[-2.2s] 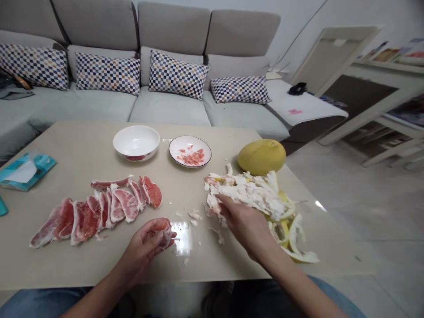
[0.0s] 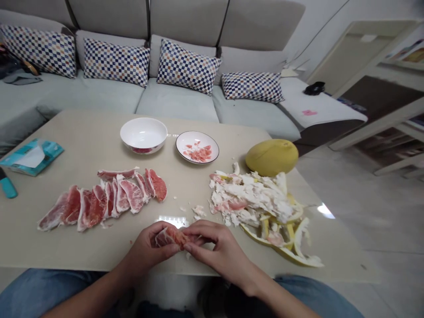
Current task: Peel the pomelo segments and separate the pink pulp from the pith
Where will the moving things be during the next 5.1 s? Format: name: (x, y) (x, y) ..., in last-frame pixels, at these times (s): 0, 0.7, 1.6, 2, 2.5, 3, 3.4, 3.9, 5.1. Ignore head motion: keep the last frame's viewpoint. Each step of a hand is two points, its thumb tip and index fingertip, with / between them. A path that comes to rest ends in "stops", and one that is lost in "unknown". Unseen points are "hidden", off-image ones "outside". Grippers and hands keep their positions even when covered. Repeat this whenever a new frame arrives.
pink pomelo segment: (170, 237) (168, 235) (171, 238) (173, 236) (172, 235) (171, 232) (165, 223) (166, 228) (175, 241)
small pink pulp piece: hidden hidden hidden hidden (190, 231) (202, 201) (204, 147) hidden hidden
left hand: (180, 247)/(179, 238) (180, 241)/(178, 236) (183, 249)/(180, 242) (182, 246)/(181, 240) (180, 244)/(181, 237) (178, 238)/(179, 235) (167, 225)/(170, 222) (170, 234)/(171, 224) (176, 251)/(169, 239)
right hand: (183, 244)/(179, 237) (184, 240)/(179, 233) (182, 241)/(184, 239) (189, 232)/(188, 232) (194, 225)/(191, 227) (204, 195)/(202, 199) (202, 141)/(202, 140) (191, 192)/(188, 192) (191, 234)/(190, 232)

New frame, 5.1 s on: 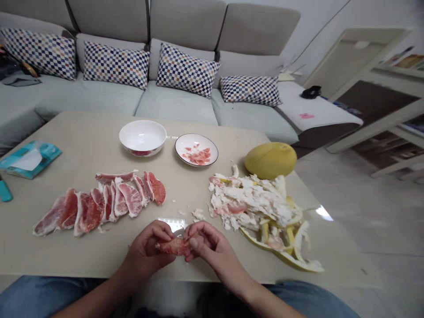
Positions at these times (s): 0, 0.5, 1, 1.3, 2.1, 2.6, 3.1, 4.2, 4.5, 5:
pink pomelo segment: (174, 246) (171, 240) (168, 236) (162, 228) (169, 246) (170, 246) (167, 241) (169, 242) (167, 238) (158, 222)
small pink pulp piece: hidden (185, 248) (189, 229) (199, 155) hidden hidden hidden hidden hidden hidden
small pink pulp piece: hidden hidden hidden hidden hidden hidden hidden (185, 243) (186, 230) (200, 153)
left hand: (175, 257)/(168, 244) (175, 247)/(172, 243) (167, 234)/(171, 236) (160, 225)/(165, 224) (177, 254)/(173, 241) (176, 254)/(171, 241) (174, 248)/(169, 238) (173, 248)/(168, 237) (171, 244)/(167, 235) (157, 220)/(160, 214)
right hand: (190, 239)/(189, 237) (188, 242)/(186, 241) (192, 221)/(188, 223) (197, 156)/(195, 156) (174, 252)/(175, 240) (176, 240)/(176, 240) (178, 239)/(177, 239) (181, 245)/(184, 241) (186, 228)/(187, 225) (198, 146)/(198, 144)

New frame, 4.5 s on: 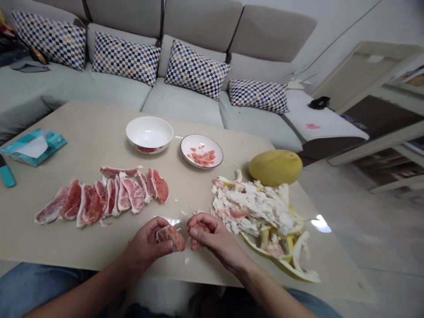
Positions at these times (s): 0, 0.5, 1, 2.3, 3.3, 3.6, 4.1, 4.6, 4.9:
pink pomelo segment: (170, 237) (161, 220) (160, 217) (171, 236) (167, 224) (168, 231) (173, 228) (173, 233) (173, 239)
small pink pulp piece: (190, 231) (205, 154) hidden hidden hidden hidden hidden hidden hidden
left hand: (175, 243)/(171, 234) (161, 218)/(163, 212) (159, 218)/(161, 214) (167, 231)/(173, 232) (160, 222)/(172, 216) (165, 231)/(174, 221) (166, 236)/(168, 227) (169, 241)/(166, 235) (168, 243)/(166, 238)
right hand: (191, 228)/(191, 226) (204, 148)/(204, 146) (207, 148)/(208, 145) (187, 239)/(178, 241) (186, 215)/(179, 212) (180, 234)/(173, 229) (180, 232)/(176, 231) (180, 235)/(176, 235) (182, 244)/(175, 240)

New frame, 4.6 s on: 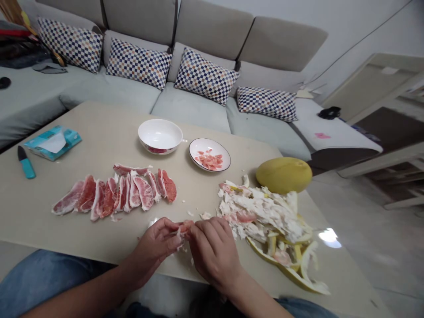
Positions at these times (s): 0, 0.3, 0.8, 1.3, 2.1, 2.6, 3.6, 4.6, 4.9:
pink pomelo segment: (185, 231) (185, 236) (184, 228) (185, 229) (177, 226) (182, 225) (182, 242) (182, 242) (179, 239)
thin pale membrane scrap: hidden hidden hidden hidden hidden hidden (192, 236) (193, 240) (218, 227)
left hand: (182, 237)/(178, 232) (181, 239)/(178, 235) (181, 240)/(176, 232) (182, 245)/(176, 233) (172, 225)/(172, 219) (178, 235)/(174, 218) (180, 233)/(192, 236) (183, 249)/(183, 240) (180, 238)/(182, 240)
right hand: (192, 233)/(188, 232) (194, 241)/(187, 237) (186, 239)/(183, 237) (187, 240)/(183, 237) (202, 233)/(197, 240) (188, 234)/(191, 225) (201, 234)/(204, 248) (199, 244)/(193, 245) (224, 231)/(218, 234)

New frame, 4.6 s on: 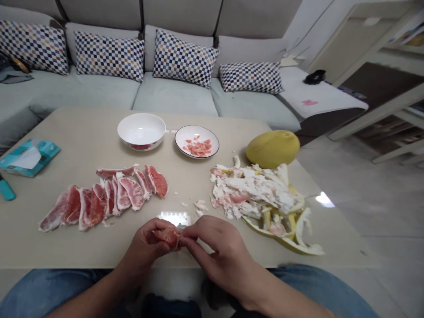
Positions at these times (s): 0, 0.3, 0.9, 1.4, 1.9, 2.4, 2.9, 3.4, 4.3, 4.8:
pink pomelo segment: (169, 238) (168, 235) (167, 226) (170, 230) (169, 232) (168, 231) (167, 226) (165, 222) (161, 229) (161, 227)
small pink pulp piece: hidden hidden hidden hidden hidden (182, 227) (182, 217) (182, 213) (178, 227) (178, 226)
thin pale membrane scrap: (180, 233) (201, 216) (228, 187) hidden hidden hidden hidden hidden hidden hidden
left hand: (172, 244)/(172, 235) (166, 234)/(172, 235) (170, 230)/(174, 218) (176, 239)/(174, 230) (177, 240)/(174, 236) (175, 238)/(172, 237) (175, 234)/(173, 229) (171, 224)/(170, 215) (168, 224)/(168, 222) (166, 220)/(167, 219)
right hand: (186, 237)/(180, 239) (207, 220)/(201, 224) (231, 187)/(230, 193) (179, 249)/(175, 227) (182, 237)/(170, 227) (183, 223)/(173, 228) (185, 212)/(180, 222) (187, 210)/(180, 214) (179, 226)/(177, 222) (180, 223)/(177, 221)

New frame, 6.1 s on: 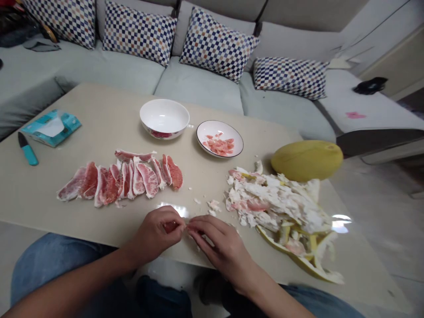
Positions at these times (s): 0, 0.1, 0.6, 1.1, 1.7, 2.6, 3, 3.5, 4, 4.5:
pink pomelo segment: (172, 227) (171, 226) (171, 226) (169, 227) (170, 218) (167, 223) (170, 224) (169, 228) (170, 227) (172, 225)
small pink pulp piece: (187, 226) (188, 226) (190, 227) (187, 228) (222, 142) hidden hidden hidden hidden hidden
small pink pulp piece: hidden hidden hidden hidden hidden (185, 213) (188, 206) (188, 207) (195, 203) (226, 143)
left hand: (184, 228)/(187, 233) (183, 227)/(185, 233) (187, 229)/(189, 228) (180, 226)/(185, 229) (178, 202)/(177, 214) (178, 212)/(179, 214) (180, 210)/(180, 213) (181, 215)/(178, 219) (179, 214)/(177, 217) (183, 212)/(179, 218)
right hand: (194, 233)/(185, 229) (194, 233)/(185, 230) (194, 229)/(189, 228) (191, 230)/(189, 231) (218, 141)/(218, 142) (186, 214)/(184, 210) (191, 206)/(187, 204) (190, 205)/(184, 203) (199, 202)/(193, 200) (226, 142)/(226, 139)

